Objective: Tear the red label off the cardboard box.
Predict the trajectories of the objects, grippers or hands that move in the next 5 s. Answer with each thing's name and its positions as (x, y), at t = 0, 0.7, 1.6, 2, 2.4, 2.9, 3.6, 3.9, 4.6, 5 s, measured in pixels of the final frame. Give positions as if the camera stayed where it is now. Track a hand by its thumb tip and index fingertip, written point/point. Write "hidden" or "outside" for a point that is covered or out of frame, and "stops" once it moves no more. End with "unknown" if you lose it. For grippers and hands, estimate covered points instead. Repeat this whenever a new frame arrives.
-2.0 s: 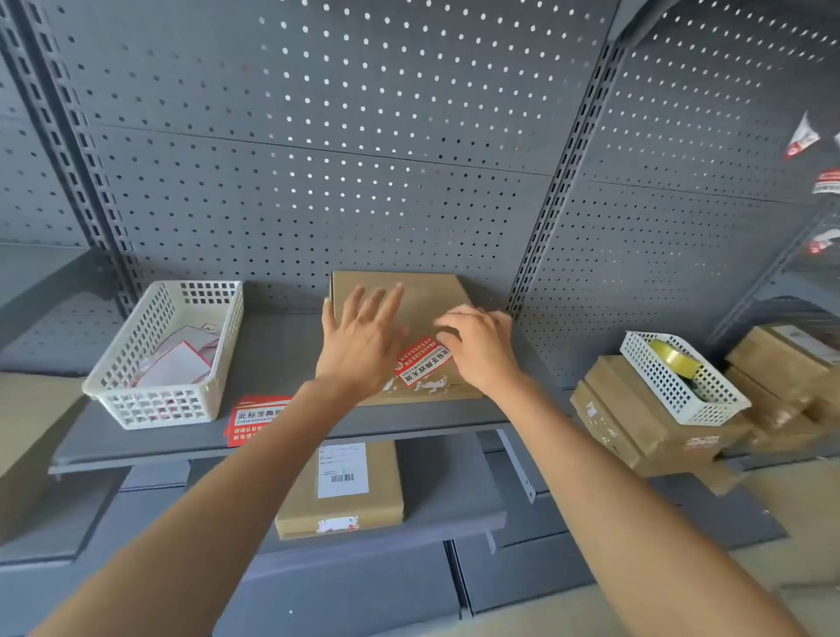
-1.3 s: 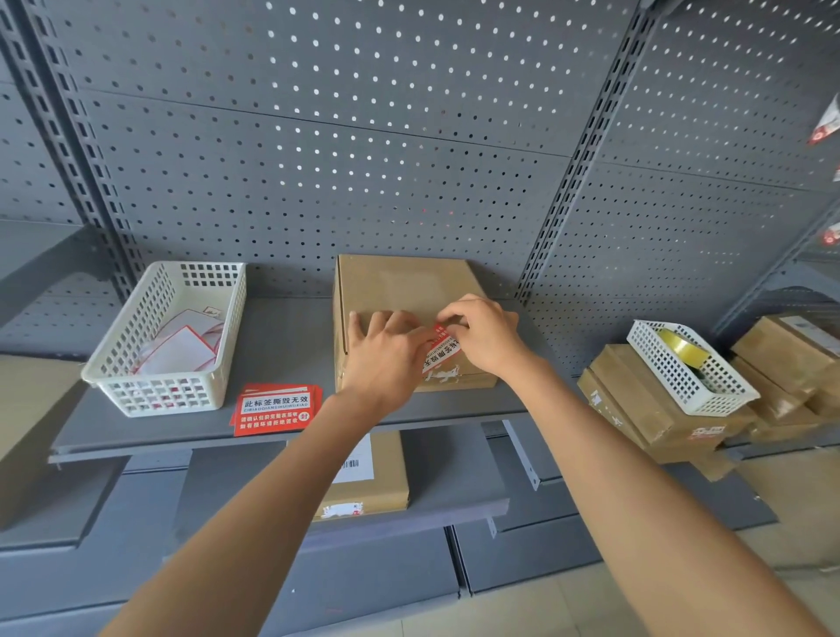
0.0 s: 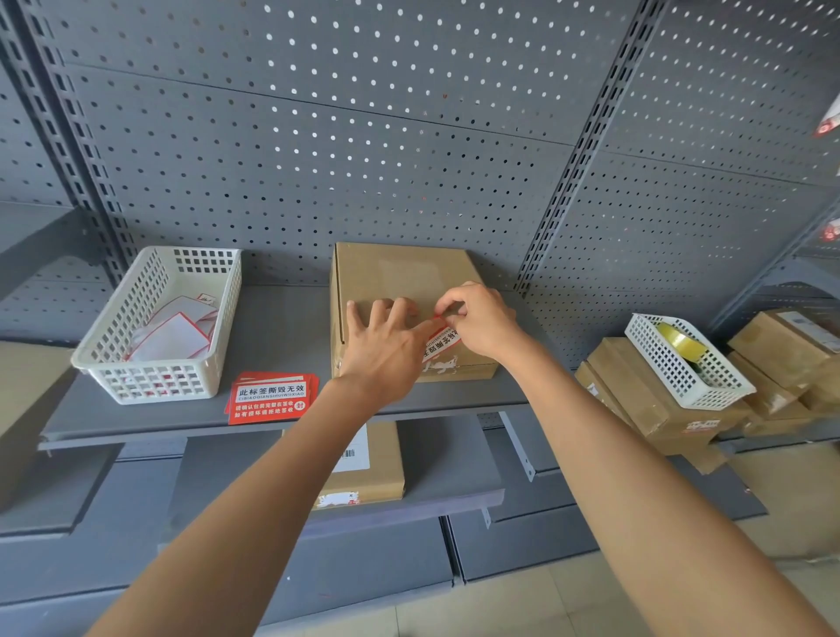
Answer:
left hand: (421, 345)/(439, 311) (420, 347)/(438, 311) (429, 311)/(427, 310) (426, 304)/(431, 314) (434, 308)/(436, 307) (434, 307)/(435, 313) (438, 311)/(435, 314) (439, 310)/(435, 311) (432, 312)/(434, 310) (429, 312)/(429, 320)
right hand: (446, 317)/(435, 318) (434, 313)/(434, 314) (456, 309)/(441, 315) (451, 318)/(449, 306) (451, 321)/(450, 328) (454, 327)/(457, 320) (462, 331)/(466, 320) (465, 334)/(465, 339) (446, 324)/(445, 323) (439, 321)/(447, 311)

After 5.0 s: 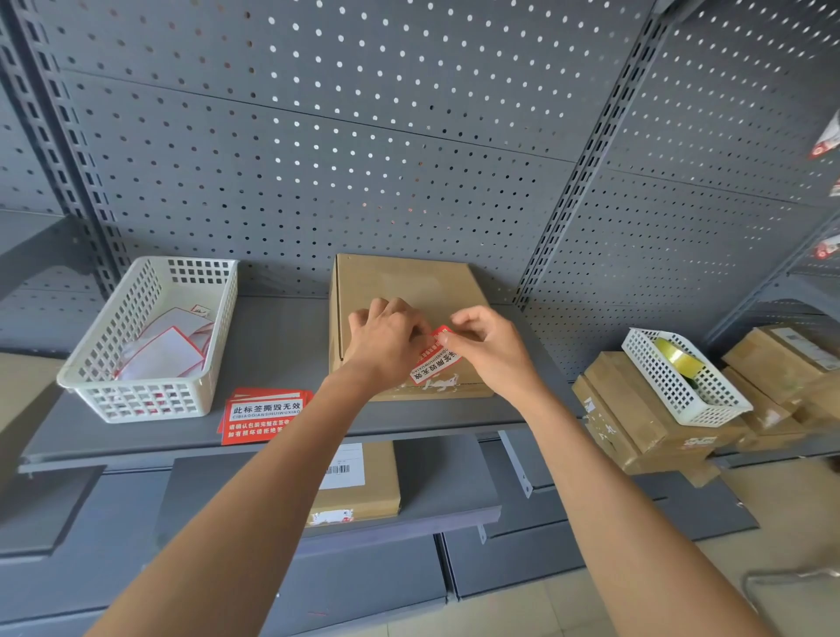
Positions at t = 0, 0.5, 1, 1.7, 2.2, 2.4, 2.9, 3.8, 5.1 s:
left hand: (430, 329)/(429, 337) (434, 332)/(427, 331) (424, 342)/(416, 345) (422, 344)/(412, 335) (412, 361)/(405, 355) (414, 360)/(406, 357) (413, 362)/(402, 356) (413, 365)/(395, 358) (420, 361)/(416, 359)
right hand: (440, 339)/(449, 329) (444, 340)/(446, 338) (446, 339)/(448, 339) (428, 345)/(429, 338) (426, 353)/(429, 339) (431, 354)/(434, 334) (421, 356)/(417, 360) (425, 361)/(419, 365) (439, 357)/(432, 332)

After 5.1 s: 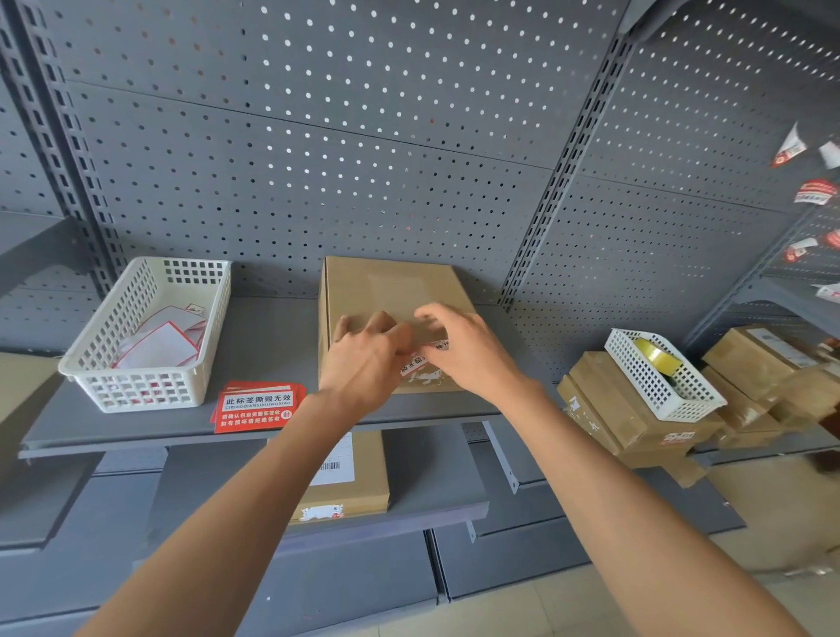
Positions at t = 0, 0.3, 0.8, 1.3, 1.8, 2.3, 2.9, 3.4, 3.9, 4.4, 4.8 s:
left hand: (405, 354)/(401, 352) (407, 351)/(400, 344) (405, 349)/(405, 343) (404, 349)/(407, 335) (405, 353)/(404, 336) (411, 363)/(397, 334) (403, 354)/(397, 350) (400, 352)/(394, 344) (399, 351)/(395, 348) (394, 357)/(380, 352) (389, 359)/(379, 353)
right hand: (423, 350)/(416, 327) (425, 349)/(430, 352) (425, 350)/(429, 353) (429, 358)/(426, 351) (433, 354)/(430, 355) (434, 355)/(428, 355) (433, 359)/(428, 344) (423, 350)/(420, 352) (422, 354)/(419, 356) (420, 353)/(419, 354) (397, 356)/(407, 325)

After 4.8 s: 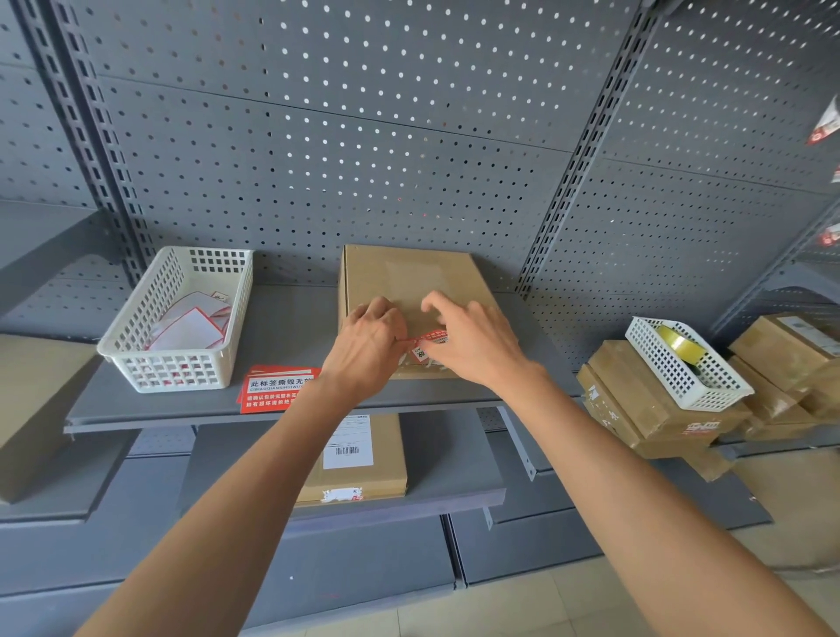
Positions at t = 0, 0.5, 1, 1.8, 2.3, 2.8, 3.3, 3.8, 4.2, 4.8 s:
red and white label: (420, 341) (419, 348) (421, 348) (433, 347) (432, 347) (436, 348) (435, 358) (437, 353) (435, 353) (447, 339)
left hand: (407, 343)/(397, 338) (409, 345)/(400, 338) (408, 351)/(403, 345) (412, 351)/(407, 350) (419, 355)/(407, 342) (421, 351)/(417, 343) (419, 364)/(419, 359) (423, 358)/(424, 347) (423, 358)/(423, 351) (444, 349)/(435, 336)
right hand: (415, 340)/(424, 309) (425, 333)/(424, 336) (423, 338)/(426, 333) (450, 347)/(449, 345) (450, 352)/(450, 350) (452, 354)/(451, 354) (449, 366)/(449, 365) (449, 365)/(442, 359) (451, 362)/(445, 360) (450, 350)/(454, 351)

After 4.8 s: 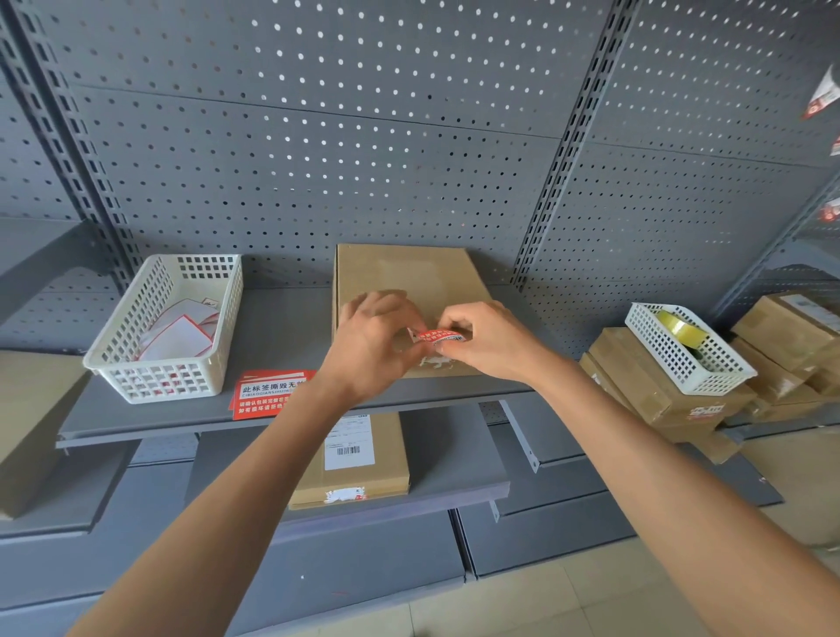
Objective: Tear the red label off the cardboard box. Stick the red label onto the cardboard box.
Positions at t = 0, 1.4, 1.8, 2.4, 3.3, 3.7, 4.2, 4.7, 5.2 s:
red and white label: (437, 336) (437, 251) (444, 277) (448, 332) (446, 267) (441, 251) stops
flat brown cardboard box: (409, 307) (409, 307) (409, 307) (409, 307) (428, 283) (423, 260) stops
left hand: (434, 346)/(424, 333) (428, 247)/(435, 265) (408, 267)/(412, 269) (419, 329)/(419, 331) (412, 264)/(417, 268) (409, 248)/(410, 257) (406, 250)/(404, 259) stops
right hand: (441, 347)/(444, 348) (461, 267)/(452, 265) (468, 284)/(456, 278) (471, 329)/(477, 344) (475, 261)/(476, 282) (467, 241)/(474, 254) (458, 241)/(468, 261) (455, 241)/(470, 259) (460, 240)/(476, 246)

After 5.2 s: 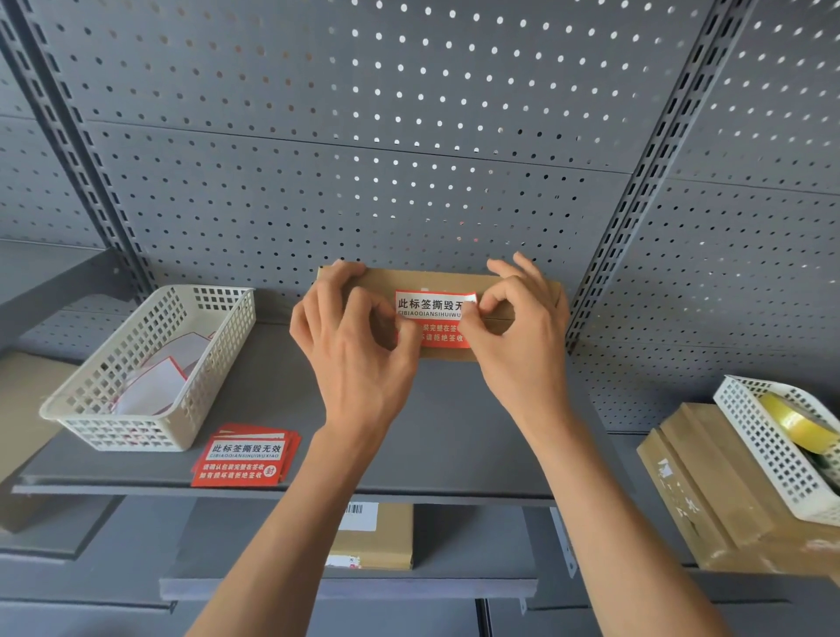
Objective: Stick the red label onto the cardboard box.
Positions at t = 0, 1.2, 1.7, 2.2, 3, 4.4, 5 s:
left hand: (402, 316)/(388, 321) (415, 284)/(389, 297) (397, 284)/(385, 286) (421, 290)/(387, 284) (429, 294)/(389, 282) (413, 313)/(397, 277) (442, 318)/(397, 280)
right hand: (470, 304)/(489, 315) (460, 284)/(474, 279) (493, 289)/(475, 270) (447, 285)/(472, 276) (449, 292)/(469, 270) (454, 303)/(474, 254) (439, 312)/(463, 257)

